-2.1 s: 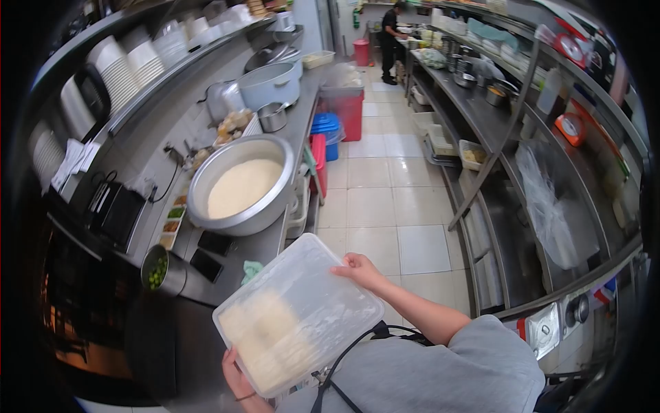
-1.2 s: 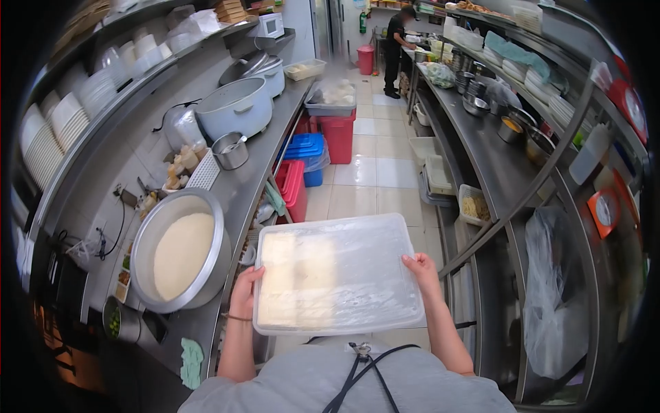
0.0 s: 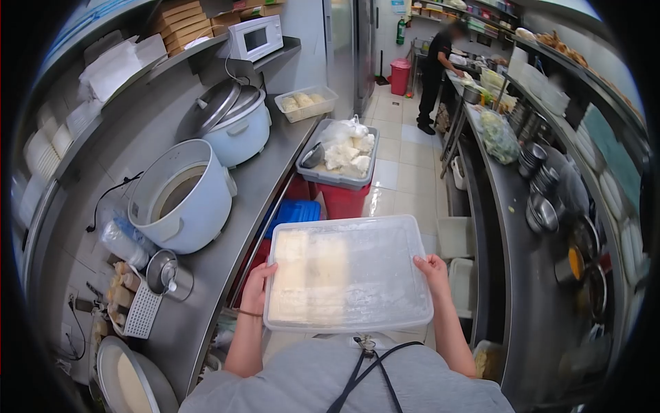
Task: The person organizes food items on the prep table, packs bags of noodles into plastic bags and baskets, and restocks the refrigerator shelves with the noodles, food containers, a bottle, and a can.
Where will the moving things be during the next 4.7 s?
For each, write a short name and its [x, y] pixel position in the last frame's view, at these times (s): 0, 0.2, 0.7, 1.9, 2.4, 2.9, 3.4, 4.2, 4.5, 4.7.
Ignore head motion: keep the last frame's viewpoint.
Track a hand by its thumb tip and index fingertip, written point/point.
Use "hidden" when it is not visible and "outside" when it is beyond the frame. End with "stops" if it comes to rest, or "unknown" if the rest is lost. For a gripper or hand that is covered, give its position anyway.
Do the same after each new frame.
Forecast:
clear lidded food container: [348, 274] [354, 226] [325, 154] [296, 131] [302, 114] [290, 99] [269, 96] stops
white perforated noodle basket: [306, 103] [306, 103] [306, 103] [305, 97] [343, 83] [391, 79] [379, 83] [302, 105] stops
left hand: [278, 265]/[286, 262] [290, 213]/[296, 212] [284, 162]/[286, 164] [290, 143]/[288, 148] [301, 123]/[300, 127] [297, 105]/[300, 107] [263, 102]/[264, 103] [325, 160]/[327, 164] [337, 189]/[343, 197] [332, 194]/[338, 204]
right hand: [416, 258]/[425, 265] [415, 205]/[424, 212] [352, 118]/[359, 120] [328, 87]/[326, 87] [362, 71]/[357, 74] [409, 72]/[407, 73] [399, 70]/[396, 73] [314, 84]/[315, 83] [343, 89]/[344, 90] [365, 116]/[370, 120]

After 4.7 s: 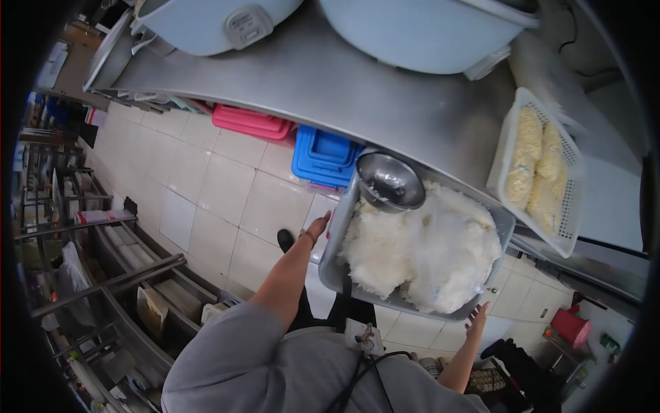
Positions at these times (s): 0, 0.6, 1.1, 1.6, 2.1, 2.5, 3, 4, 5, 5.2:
tall red plastic bin: hidden [359, 228] [362, 229] [350, 219] [327, 220] hidden hidden [296, 201] stops
gray tub of rice: [418, 240] [418, 241] [422, 240] [412, 234] [393, 240] [320, 212] [248, 182] [223, 169] stops
left hand: [331, 213]/[325, 219] [331, 186]/[329, 159] [330, 166]/[333, 143] [349, 210]/[349, 220] [321, 215]/[325, 225] [252, 187]/[262, 192] [182, 166]/[188, 170] [321, 133]/[315, 113] [293, 117]/[283, 90] [295, 116]/[284, 90]
right hand: [484, 303]/[477, 307] [480, 307]/[475, 303] [481, 306]/[477, 302] [481, 298]/[477, 294] [469, 301]/[466, 297] [395, 286]/[392, 281] [284, 244]/[291, 247] [450, 258]/[449, 256] [520, 212]/[515, 206] [518, 212]/[514, 205]

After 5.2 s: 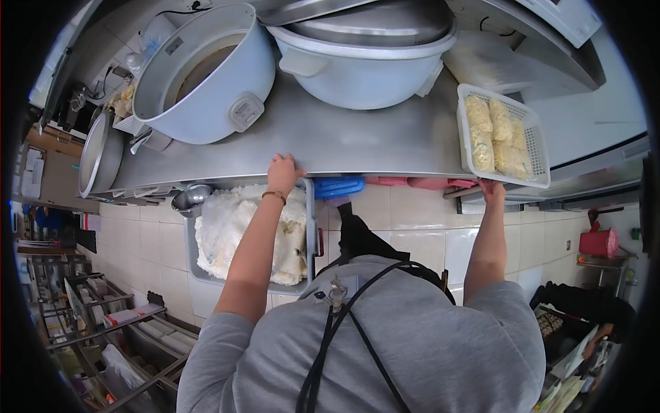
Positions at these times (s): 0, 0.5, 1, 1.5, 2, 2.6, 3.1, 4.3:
white perforated noodle basket: [503, 136] [503, 136] [503, 136] [503, 136] [503, 136] [501, 136] [505, 115] [521, 159]
glass refrigerator door: [588, 181] [588, 181] [588, 181] [588, 181] [588, 181] [639, 192] [639, 176] hidden
left hand: [305, 173]/[288, 156] [304, 173]/[287, 158] [304, 178]/[288, 160] [301, 176]/[288, 156] [357, 159]/[344, 152] [462, 121]/[452, 124] [466, 100]/[462, 103] [489, 189]/[479, 185]
right hand: [494, 174]/[489, 171] [498, 172]/[491, 170] [496, 172]/[491, 172] [496, 170]/[492, 170] [585, 193]/[585, 193] [636, 149]/[639, 156] [637, 145]/[639, 151] unknown

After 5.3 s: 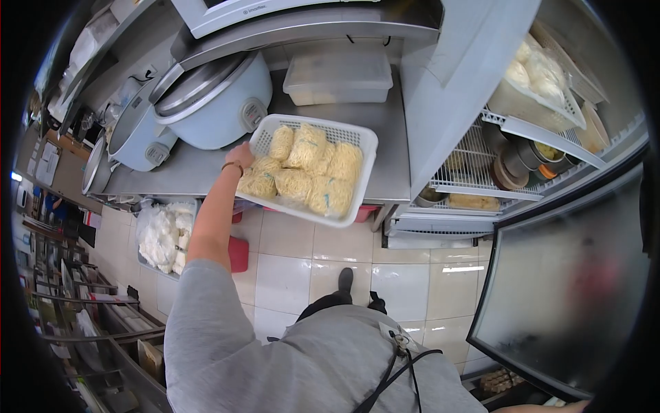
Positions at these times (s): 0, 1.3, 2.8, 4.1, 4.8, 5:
white perforated noodle basket: [306, 169] [291, 150] stops
glass refrigerator door: [562, 289] [536, 199] stops
bag of yellow noodles: [294, 186] [255, 132] [339, 207] [269, 181] stops
bag of yellow noodles: [260, 181] [260, 181] [260, 181] [324, 98] [344, 124] [344, 124]
bag of yellow noodles: hidden hidden hidden hidden [278, 129] [270, 141]
left hand: [249, 154]/[247, 147] [251, 129]/[249, 118] [318, 184]/[320, 177] [281, 118]/[298, 98] [269, 131]/[283, 116] [285, 121]/[297, 107]
right hand: [587, 380]/[589, 381] [594, 348]/[596, 350] [337, 203]/[334, 187] [330, 99]/[334, 91] [309, 116]/[315, 119] [299, 126]/[307, 126]

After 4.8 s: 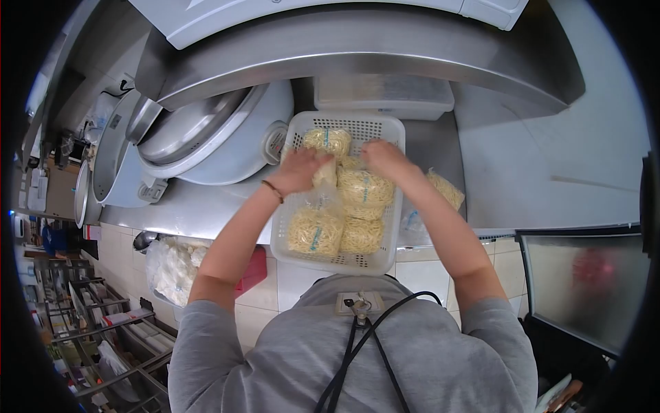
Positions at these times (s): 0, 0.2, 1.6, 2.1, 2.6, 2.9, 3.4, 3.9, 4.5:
bag of yellow noodles: [323, 172] [310, 186] [314, 181] [316, 148] [329, 177] [349, 184] [355, 141] [352, 129] [375, 155]
bag of yellow noodles: [327, 141] [332, 147] [367, 154] [366, 167] [366, 167] [366, 167] [366, 167] [366, 167] hidden
left hand: [310, 175]/[327, 154] [329, 157]/[343, 138] [319, 173]/[331, 155] [313, 150]/[321, 134] [289, 154]/[327, 153] [341, 164]/[345, 161] [335, 117]/[342, 115] [329, 111]/[354, 120] [372, 163]/[385, 152]
right hand: [366, 158]/[371, 158] [348, 166]/[353, 159] [386, 161]/[390, 151] [351, 166]/[357, 115] [315, 129]/[324, 127] [305, 94]/[316, 113] [360, 124]/[360, 109] [382, 134]/[379, 109] [416, 230]/[417, 225]

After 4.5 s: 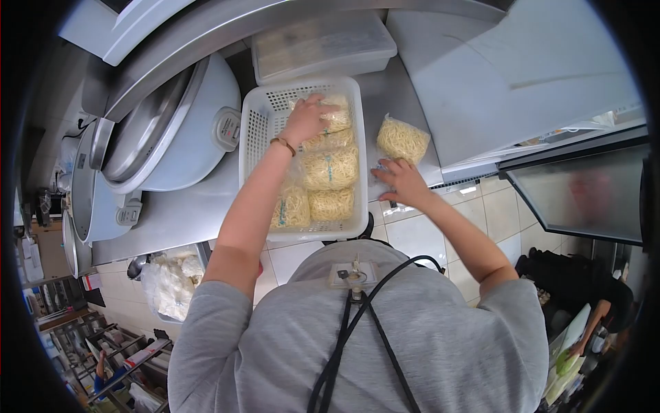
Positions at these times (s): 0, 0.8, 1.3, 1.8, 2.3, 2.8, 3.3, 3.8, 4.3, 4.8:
bag of yellow noodles: [290, 206] [290, 206] [290, 206] [282, 202] [263, 155] [289, 120] [306, 118] [322, 135] hidden hidden
bag of yellow noodles: [402, 140] [375, 124] [334, 177] [329, 208] [332, 207] [332, 207] [332, 207] [332, 207] hidden hidden
bag of yellow noodles: [326, 114] [305, 130] [305, 130] [305, 130] hidden hidden hidden hidden hidden hidden
left hand: [324, 121]/[334, 107] [369, 100]/[367, 86] [314, 163]/[317, 154] [269, 174]/[258, 156] [234, 164]/[231, 147] [249, 110]/[255, 95] [271, 115]/[290, 113] [337, 146]/[347, 128] [459, 222]/[471, 207] [468, 241]/[467, 231]
right hand: [385, 177]/[384, 172] [410, 87]/[410, 57] [350, 159]/[334, 139] [342, 206]/[339, 185] [208, 160]/[203, 150] [271, 130]/[269, 109] [312, 138]/[318, 105] [387, 151]/[402, 131] [455, 248]/[458, 246] [472, 250]/[470, 252]

